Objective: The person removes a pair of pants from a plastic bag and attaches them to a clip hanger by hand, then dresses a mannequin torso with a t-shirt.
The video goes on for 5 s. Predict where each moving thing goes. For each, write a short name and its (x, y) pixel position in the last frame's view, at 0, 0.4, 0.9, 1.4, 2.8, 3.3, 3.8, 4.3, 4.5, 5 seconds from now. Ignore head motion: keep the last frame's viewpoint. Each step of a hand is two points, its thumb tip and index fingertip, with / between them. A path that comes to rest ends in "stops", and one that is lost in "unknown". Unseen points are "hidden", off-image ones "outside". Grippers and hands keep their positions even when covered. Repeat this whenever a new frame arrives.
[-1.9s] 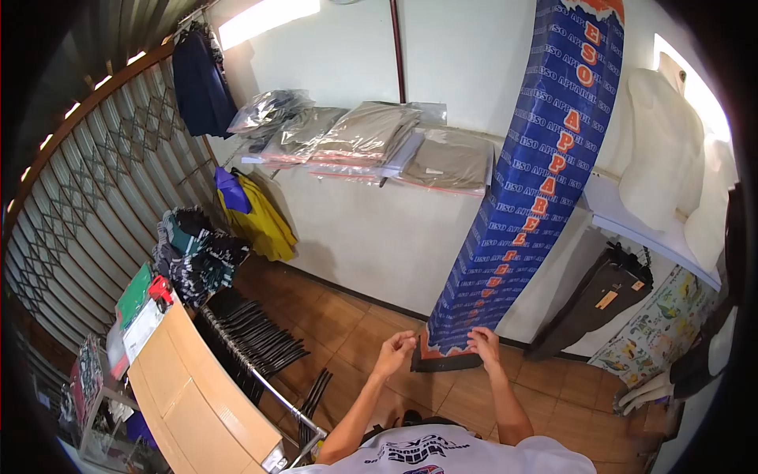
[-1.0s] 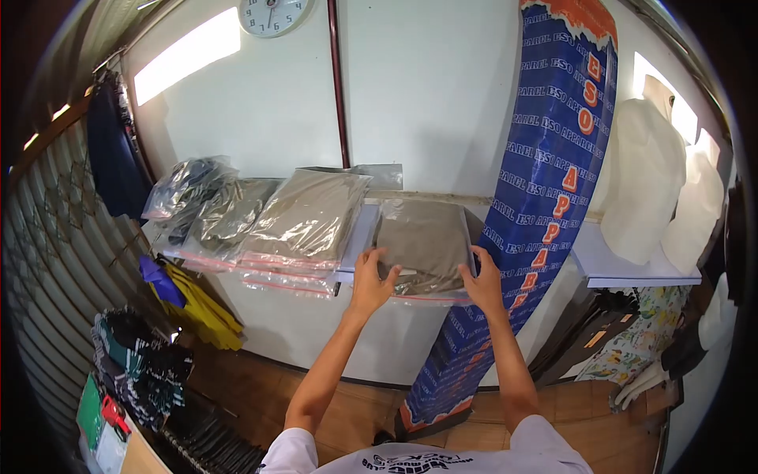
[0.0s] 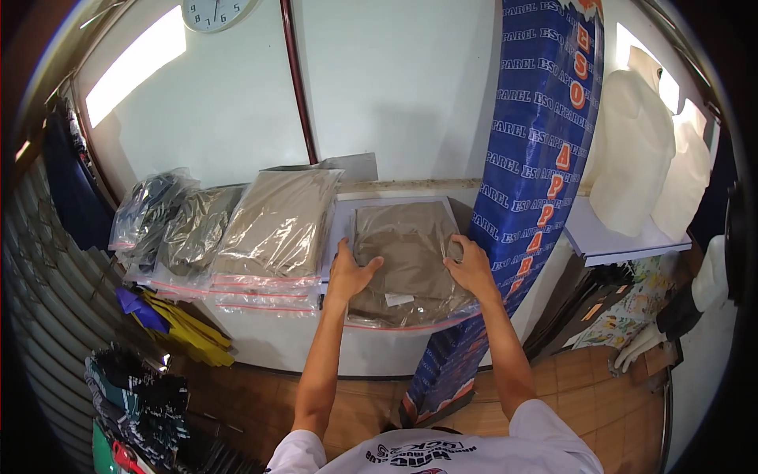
khaki pants: (405, 261) (420, 343) outside outside hidden hidden hidden hidden hidden hidden
clear plastic bag with red seal strip: (405, 265) (418, 348) (438, 472) outside hidden hidden hidden hidden hidden hidden
left hand: (380, 264)/(342, 236) (381, 357)/(376, 354) outside outside unknown
right hand: (447, 260)/(456, 238) (478, 345)/(475, 317) (486, 457)/(474, 443) outside unknown

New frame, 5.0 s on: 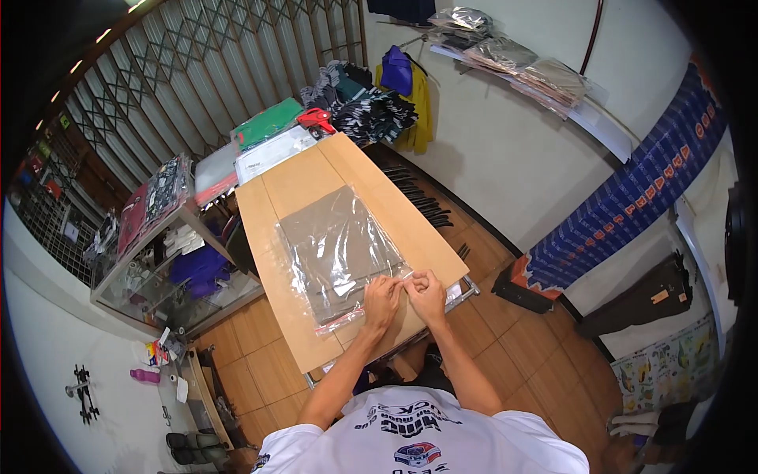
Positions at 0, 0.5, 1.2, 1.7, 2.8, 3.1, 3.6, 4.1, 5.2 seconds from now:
left hand: (401, 284)/(399, 282) (404, 285)/(401, 283) (402, 284)/(400, 283) (393, 281)/(391, 279) (363, 289)/(357, 280) (360, 305)/(355, 294) (333, 292)/(327, 284) (319, 306)/(313, 298) (304, 235)/(282, 219)
right hand: (410, 281)/(417, 276) (413, 279)/(413, 280) (411, 280)/(412, 281) (409, 282)/(411, 283) (396, 291)/(414, 273) (394, 294)/(414, 273) (394, 295)/(412, 275) (395, 293)/(411, 274) (360, 303)/(357, 295)

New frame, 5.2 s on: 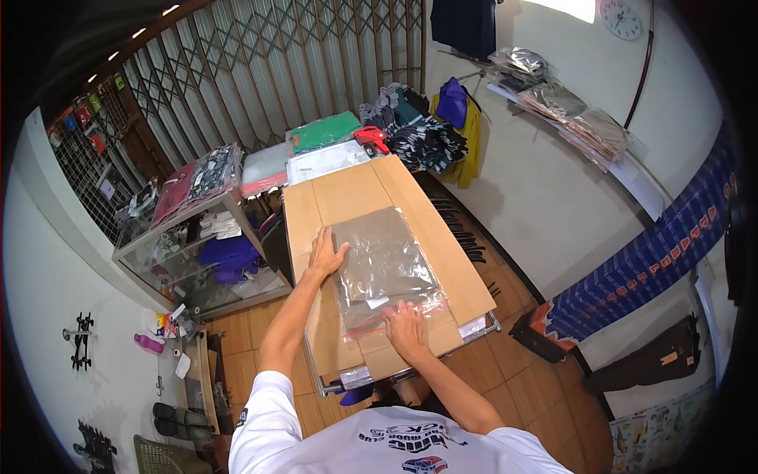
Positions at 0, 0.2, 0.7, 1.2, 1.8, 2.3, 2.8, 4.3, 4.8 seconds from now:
khaki pants: (381, 263) (381, 261) (387, 284) (388, 291) (388, 295) (394, 289) stops
clear plastic bag with red seal strip: (383, 271) (384, 273) (384, 277) (381, 277) (362, 240) (326, 173) (217, 353) (186, 299) (204, 249)
left hand: (346, 245)/(328, 226) (348, 240)/(328, 225) (346, 241)/(331, 231) (320, 233)/(315, 232) (310, 165)/(313, 169) (246, 103)/(257, 103) (116, 335)/(128, 328) (176, 322)/(174, 310) (195, 260)/(197, 252)
right hand: (388, 319)/(387, 311) (388, 318)/(388, 314) (398, 347)/(400, 343) (395, 346)/(404, 325) (385, 346)/(400, 319) (387, 347)/(405, 319) (325, 330)/(319, 320) (173, 258)/(178, 257) (195, 214)/(199, 214)

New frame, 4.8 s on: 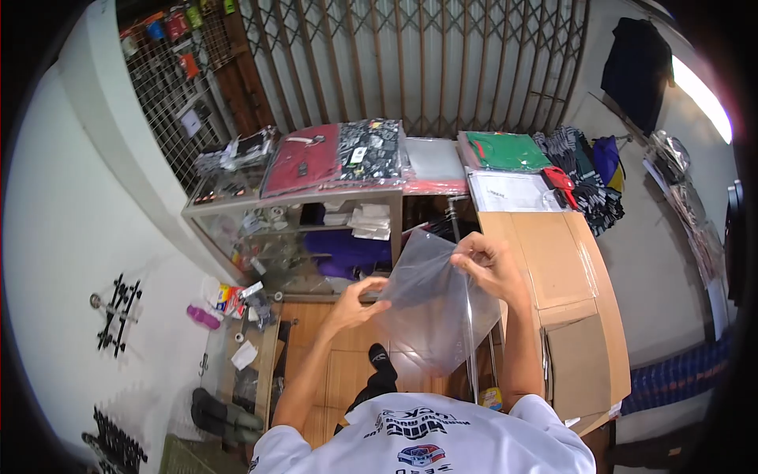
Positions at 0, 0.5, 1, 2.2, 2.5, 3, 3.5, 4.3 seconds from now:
clear plastic bag with red seal strip: (435, 302) (429, 211) (451, 163) (432, 153) (430, 153) (429, 155) (430, 164) (430, 164)
left hand: (388, 300)/(388, 284) (395, 157)/(399, 161) (419, 119)/(422, 124) (419, 114)/(417, 110) (425, 177)/(412, 177) (429, 185)/(416, 186) (432, 179)/(442, 181) (373, 307)/(370, 299)
right hand: (457, 256)/(462, 258) (488, 200)/(492, 203) (501, 121)/(501, 125) (429, 172)/(435, 165) (430, 171)/(432, 164) (441, 175)/(450, 167) (436, 203)/(442, 193) (436, 367)/(434, 367)

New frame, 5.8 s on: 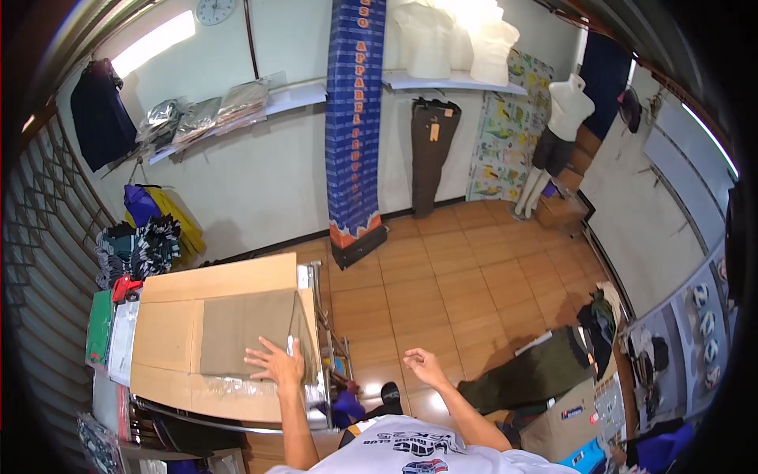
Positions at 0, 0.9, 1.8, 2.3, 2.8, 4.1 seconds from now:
khaki pants: (251, 335) (250, 340) (244, 359) (222, 348) (221, 350) (239, 345)
left hand: (296, 342)/(259, 340) (290, 326)/(251, 331) (252, 334)/(234, 360) (214, 338)/(195, 345) (192, 355)/(181, 357) (246, 330)/(234, 332)
right hand: (406, 359)/(406, 355) (254, 284)/(249, 281) (227, 309)/(214, 304) (252, 318)/(234, 311) (250, 315)/(233, 316) (264, 312)/(248, 293)

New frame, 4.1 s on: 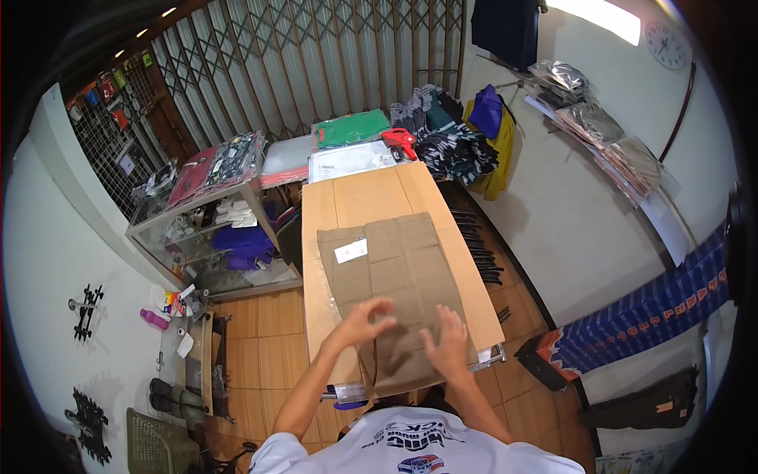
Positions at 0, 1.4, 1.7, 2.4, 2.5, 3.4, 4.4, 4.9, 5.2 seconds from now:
khaki pants: (391, 296) (398, 309) (411, 339) (412, 348) (410, 343) (398, 300) stops
left hand: (395, 323)/(391, 305) (409, 393)/(403, 379) (429, 446)/(430, 434) (433, 456)/(432, 448) (433, 452)/(431, 445) outside (241, 462)/(243, 460) (176, 407)/(180, 406) (138, 379)/(141, 377)
right hand: (423, 333)/(441, 308) (497, 362)/(461, 365) (478, 431)/(470, 429) (479, 443)/(475, 436) (478, 439)/(474, 430) (462, 455)/(460, 457) (340, 392)/(340, 392) (208, 359)/(211, 362) (157, 329)/(159, 329)

